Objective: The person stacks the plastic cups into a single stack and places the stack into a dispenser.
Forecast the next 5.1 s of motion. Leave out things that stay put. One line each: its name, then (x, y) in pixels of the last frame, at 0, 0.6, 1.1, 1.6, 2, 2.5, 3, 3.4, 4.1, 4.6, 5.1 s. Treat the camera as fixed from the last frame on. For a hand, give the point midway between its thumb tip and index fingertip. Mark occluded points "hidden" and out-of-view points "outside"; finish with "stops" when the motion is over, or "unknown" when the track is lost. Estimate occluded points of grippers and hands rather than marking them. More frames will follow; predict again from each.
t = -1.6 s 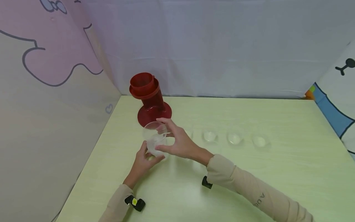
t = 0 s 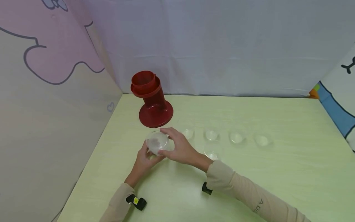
right hand: (157, 141) (158, 140) (160, 141) (164, 142) (171, 144) (180, 146) (189, 147) (196, 148) (207, 150) (211, 150) (213, 149)

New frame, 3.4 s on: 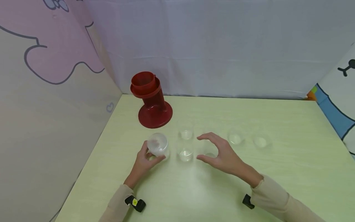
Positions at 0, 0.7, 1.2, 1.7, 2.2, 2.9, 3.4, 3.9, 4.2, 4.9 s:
right hand: (196, 148) (207, 150) (211, 151) (212, 150) (211, 151) (213, 150) (213, 148) unknown

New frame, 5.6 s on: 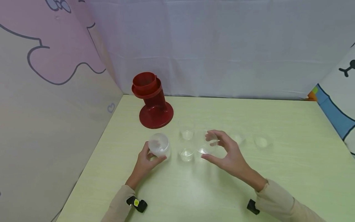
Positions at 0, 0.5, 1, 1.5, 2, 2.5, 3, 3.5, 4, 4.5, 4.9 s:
clear plastic cup: (206, 144) (201, 141) (196, 140) (190, 138) (186, 137) (182, 136) (178, 135) (175, 134) (171, 132) (169, 132) (165, 131)
right hand: (204, 145) (200, 142) (194, 141) (189, 139) (185, 138) (181, 136) (178, 135) (175, 134) (171, 133) (168, 132) (165, 131)

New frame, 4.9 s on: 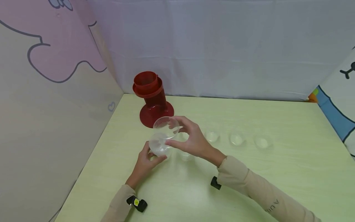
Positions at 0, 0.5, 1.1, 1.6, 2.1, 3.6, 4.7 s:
clear plastic cup: (166, 130) (162, 129) (159, 129) (158, 132) (158, 134) (159, 138) (160, 139)
right hand: (166, 131) (162, 130) (160, 130) (158, 131) (157, 133) (159, 137) (159, 137)

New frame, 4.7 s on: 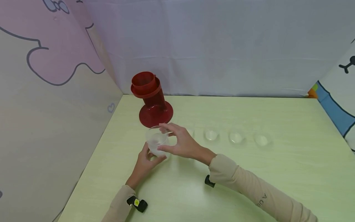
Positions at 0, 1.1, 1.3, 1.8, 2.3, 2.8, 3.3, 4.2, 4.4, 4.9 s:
right hand: (157, 136) (157, 140) (157, 141) (159, 141) (158, 141) (158, 142) (159, 141) (169, 142) (171, 143) (176, 144)

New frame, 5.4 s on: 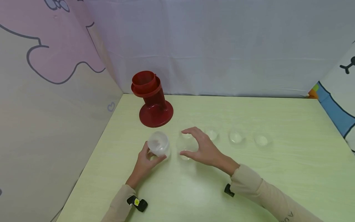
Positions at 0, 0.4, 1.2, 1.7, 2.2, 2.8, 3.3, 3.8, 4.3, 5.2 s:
clear plastic cup: (186, 150) (186, 150) (186, 150) (186, 150) (186, 149) (187, 148) (188, 147) (190, 145) (190, 145) (187, 141)
right hand: (180, 143) (182, 143) (184, 144) (184, 147) (184, 147) (185, 147) (186, 145) (188, 143) (187, 143) (185, 142)

